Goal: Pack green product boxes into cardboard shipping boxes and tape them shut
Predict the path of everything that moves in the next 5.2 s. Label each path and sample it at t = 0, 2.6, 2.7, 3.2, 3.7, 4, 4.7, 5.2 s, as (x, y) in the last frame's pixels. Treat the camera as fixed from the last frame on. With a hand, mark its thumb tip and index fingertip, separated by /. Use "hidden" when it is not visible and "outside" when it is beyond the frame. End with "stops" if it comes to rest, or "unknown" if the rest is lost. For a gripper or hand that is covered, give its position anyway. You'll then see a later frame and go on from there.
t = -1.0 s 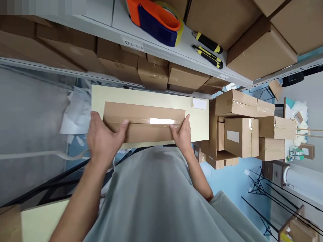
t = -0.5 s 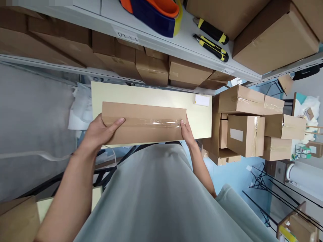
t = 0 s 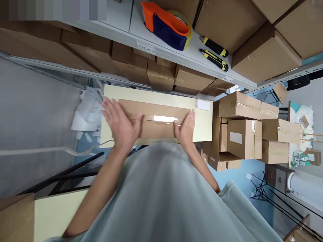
white adhesive label: (203, 105) (203, 105) (203, 105) (203, 105) (203, 105) (204, 106) (207, 110) (207, 113)
right hand: (175, 120)/(190, 110) (190, 127)/(192, 120) (194, 123)/(198, 116) (193, 110)/(194, 104) (194, 109)/(191, 108) (199, 108)/(196, 107) (209, 115)/(206, 116) (209, 118)/(206, 120)

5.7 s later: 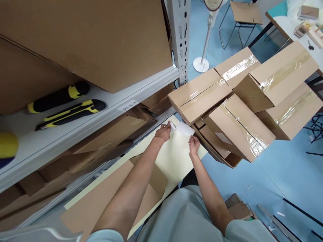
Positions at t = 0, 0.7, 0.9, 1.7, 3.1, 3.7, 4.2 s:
white adhesive label: (185, 131) (160, 165) (93, 232) outside outside outside outside
left hand: (169, 137)/(171, 126) (148, 186)/(151, 169) outside/(90, 233) outside outside outside outside
right hand: (192, 136)/(190, 138) (159, 176)/(162, 175) outside outside outside outside outside

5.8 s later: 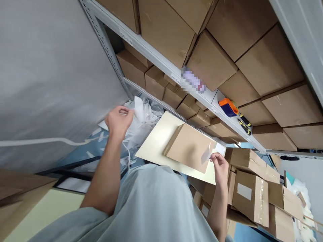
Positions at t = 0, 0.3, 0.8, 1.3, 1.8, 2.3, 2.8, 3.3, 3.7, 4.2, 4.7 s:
white adhesive label: (206, 155) (199, 150) (203, 142) (203, 150) (206, 153) (211, 156) (200, 157) (199, 149) (193, 146) stops
right hand: (213, 156)/(212, 160) (210, 157)/(208, 161) (204, 154)/(201, 155) (195, 164)/(193, 165) (208, 165)/(206, 165) (217, 158)/(214, 159) (210, 165)/(208, 167) (206, 150)/(204, 153) (198, 147)/(197, 150) (196, 147)/(195, 149) (196, 147)/(195, 149)

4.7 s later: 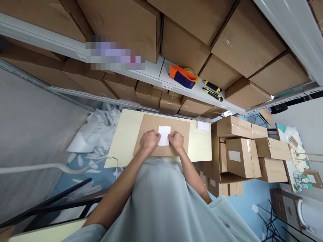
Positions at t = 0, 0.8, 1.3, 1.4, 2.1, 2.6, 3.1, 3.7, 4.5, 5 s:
left hand: (158, 134)/(157, 135) (159, 142)/(162, 131) (158, 141)/(162, 131) (158, 140)/(162, 131) (161, 123)/(165, 122) (154, 111)/(157, 115) (149, 110)/(153, 112) (160, 113)/(156, 119) (159, 121)/(155, 127) (157, 119)/(156, 126)
right hand: (170, 135)/(170, 137) (166, 142)/(165, 132) (162, 141)/(165, 129) (163, 141)/(165, 130) (164, 138)/(165, 130) (163, 140)/(164, 135) (143, 160)/(151, 153) (158, 166)/(161, 152) (166, 156)/(168, 153) (163, 142)/(164, 135)

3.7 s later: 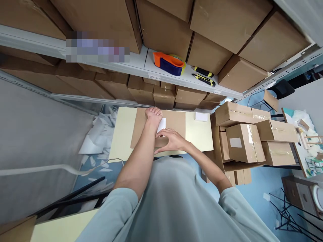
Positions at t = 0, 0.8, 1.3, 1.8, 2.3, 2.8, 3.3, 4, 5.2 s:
flat brown cardboard shipping box: (159, 129) (159, 129) (159, 129) (159, 129) (158, 129) (156, 126) (155, 123) stops
white adhesive label: (161, 126) (161, 126) (161, 126) (161, 126) (158, 128) (154, 124) (157, 121) stops
orange and blue tape dispenser: (169, 64) (169, 64) (169, 64) (169, 64) (169, 64) (169, 64) (163, 63) (171, 106) (167, 141)
left hand: (152, 105)/(149, 112) (153, 113)/(149, 119) (149, 111)/(149, 118) (155, 134)/(158, 123) (134, 138)/(134, 131) (138, 118)/(127, 109) (162, 76)/(157, 67) (160, 120)/(163, 115) (144, 142)/(152, 135)
right hand: (152, 154)/(155, 141) (161, 145)/(163, 142) (158, 133)/(158, 126) (161, 133)/(160, 124) (181, 136)/(184, 132) (173, 121)/(183, 111) (166, 70)/(166, 62) (169, 110)/(170, 107) (171, 150)/(170, 143)

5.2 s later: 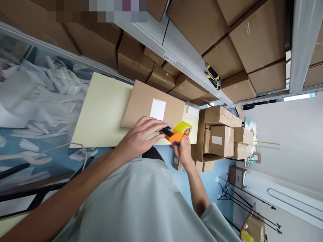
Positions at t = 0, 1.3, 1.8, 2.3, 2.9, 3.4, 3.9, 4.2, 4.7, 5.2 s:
flat brown cardboard shipping box: (155, 110) (155, 110) (155, 110) (155, 110) (155, 110) (155, 110) (153, 108) (151, 107) (137, 102) (149, 104)
white adhesive label: (158, 110) (158, 110) (158, 110) (158, 110) (158, 110) (158, 110) (156, 108) (155, 107) (140, 102) (151, 106)
orange and blue tape dispenser: (176, 134) (183, 147) (179, 149) (184, 141) (183, 133) (183, 132) (183, 133) (182, 135) (161, 141) (158, 139)
left hand: (163, 133)/(170, 127) (178, 146)/(178, 144) (171, 149)/(171, 149) (161, 142)/(161, 142) (153, 133)/(154, 133) (153, 130)/(153, 129) unknown
right hand: (172, 142)/(172, 135) (182, 153)/(185, 150) (178, 156)/(181, 150) (184, 147)/(188, 143) (183, 138)/(186, 133) (181, 137)/(185, 131) (181, 137)/(185, 133) (179, 140)/(183, 138) (156, 150)/(162, 147) (157, 146)/(158, 142)

